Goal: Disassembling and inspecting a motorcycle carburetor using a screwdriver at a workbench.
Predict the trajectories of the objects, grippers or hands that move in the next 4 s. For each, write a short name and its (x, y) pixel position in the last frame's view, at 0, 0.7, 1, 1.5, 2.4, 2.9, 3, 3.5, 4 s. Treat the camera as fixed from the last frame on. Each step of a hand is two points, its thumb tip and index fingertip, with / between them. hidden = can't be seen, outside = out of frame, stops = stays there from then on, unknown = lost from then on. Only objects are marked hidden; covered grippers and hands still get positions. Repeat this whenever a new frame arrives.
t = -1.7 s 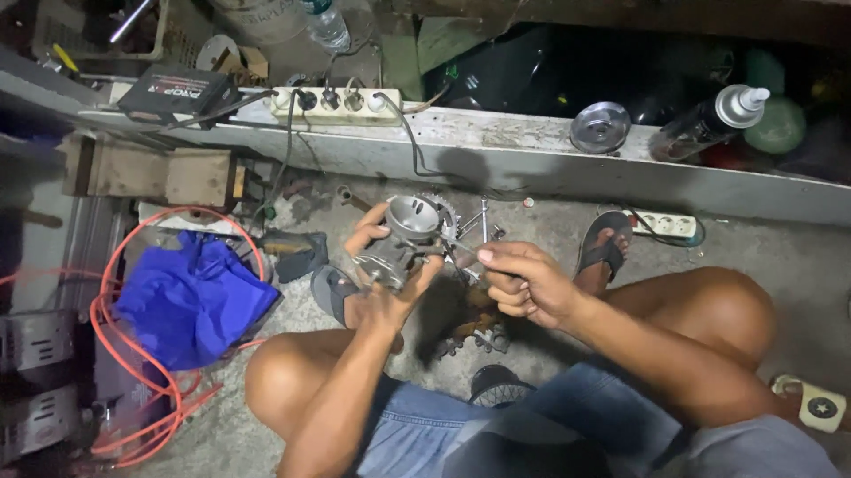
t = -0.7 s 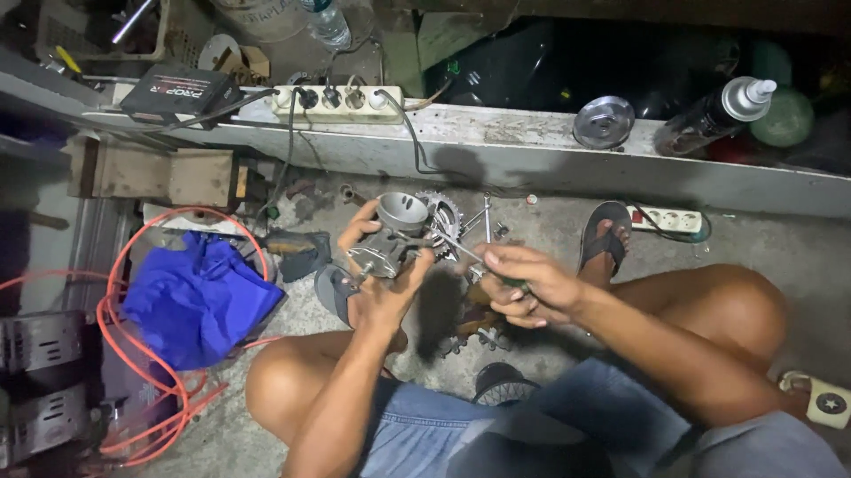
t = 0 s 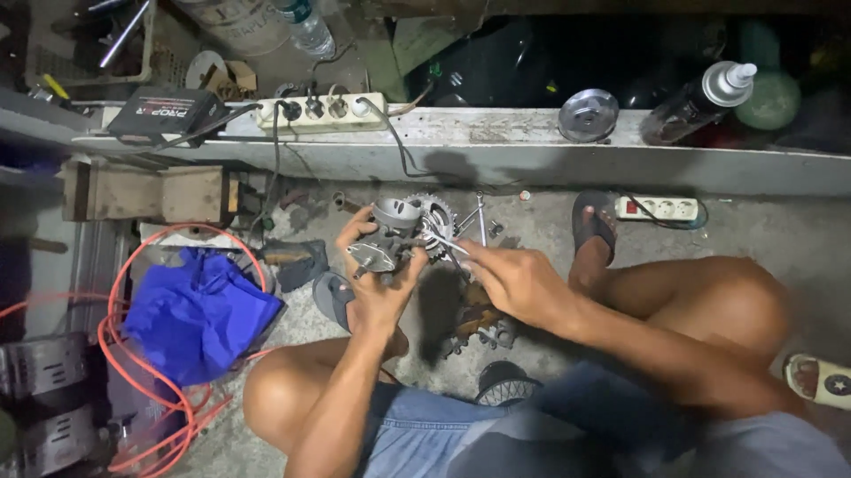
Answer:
right hand: (469, 265)/(456, 244) (482, 272)/(465, 248) (486, 260)/(464, 272) (468, 273)/(454, 257) (477, 266)/(442, 249) (473, 260)/(453, 251) (477, 241)/(458, 250) (463, 253)/(441, 239) (464, 264)/(447, 242)

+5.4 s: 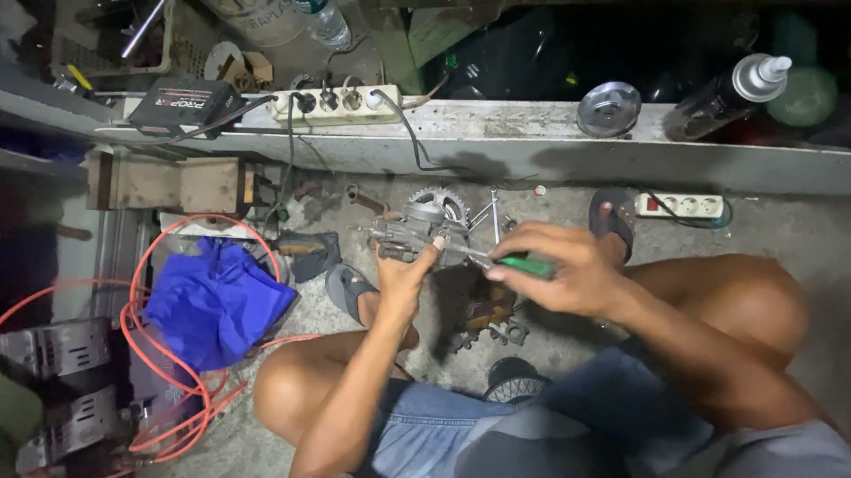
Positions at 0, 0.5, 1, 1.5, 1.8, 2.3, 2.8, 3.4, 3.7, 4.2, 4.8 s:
gray metal carburetor: (416, 232) (429, 232) (437, 240) (437, 244) (437, 244) (451, 235) (441, 236) (447, 228) (458, 233) (450, 223) (433, 219)
green-handled screwdriver: (499, 259) (515, 242) (514, 236) (509, 247) (508, 246) (527, 213) (510, 212) (507, 202) (514, 195) (509, 201) (512, 226)
left hand: (444, 247)/(416, 226) (458, 241)/(441, 213) (379, 225)/(440, 214) (378, 222)/(429, 203) (378, 223)/(429, 203) (427, 232)/(431, 206) (446, 239)/(425, 209) (459, 255)/(430, 218) (484, 276)/(438, 215) (464, 261)/(431, 217) (416, 238)/(430, 211)
right hand: (491, 276)/(488, 259) (503, 250)/(507, 236) (512, 241)/(513, 227) (511, 254)/(509, 240) (504, 250)/(508, 239) (521, 210)/(526, 210) (509, 206)/(506, 206) (504, 198)/(500, 195) (513, 187)/(507, 188) (507, 195)/(501, 194) (507, 226)/(501, 222)

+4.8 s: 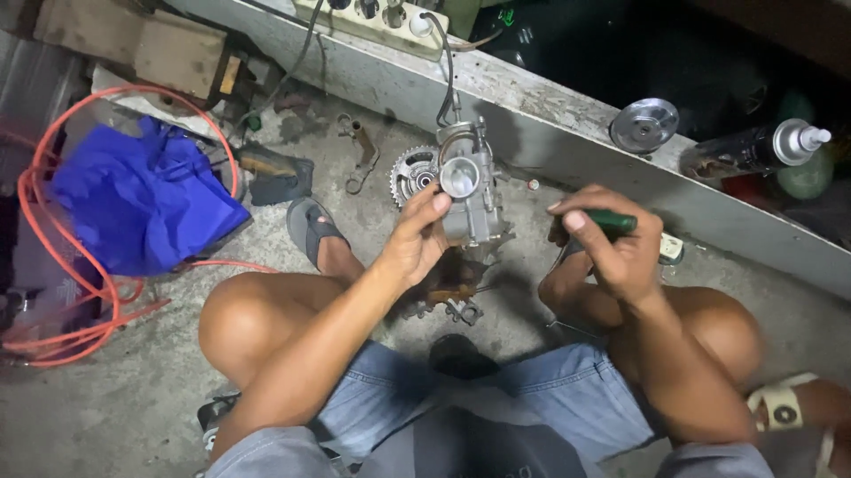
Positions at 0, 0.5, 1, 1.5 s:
gray metal carburetor: (468, 183) (494, 205) (510, 209) (515, 203)
green-handled screwdriver: (569, 215) (620, 229) (572, 245) (584, 217)
left hand: (450, 198)/(463, 173) (480, 246)/(487, 168) (506, 262)/(498, 159) (508, 266)/(486, 162)
right hand: (566, 214)/(557, 208) (635, 231)/(623, 226) (561, 241)/(557, 237) (565, 210)/(559, 211)

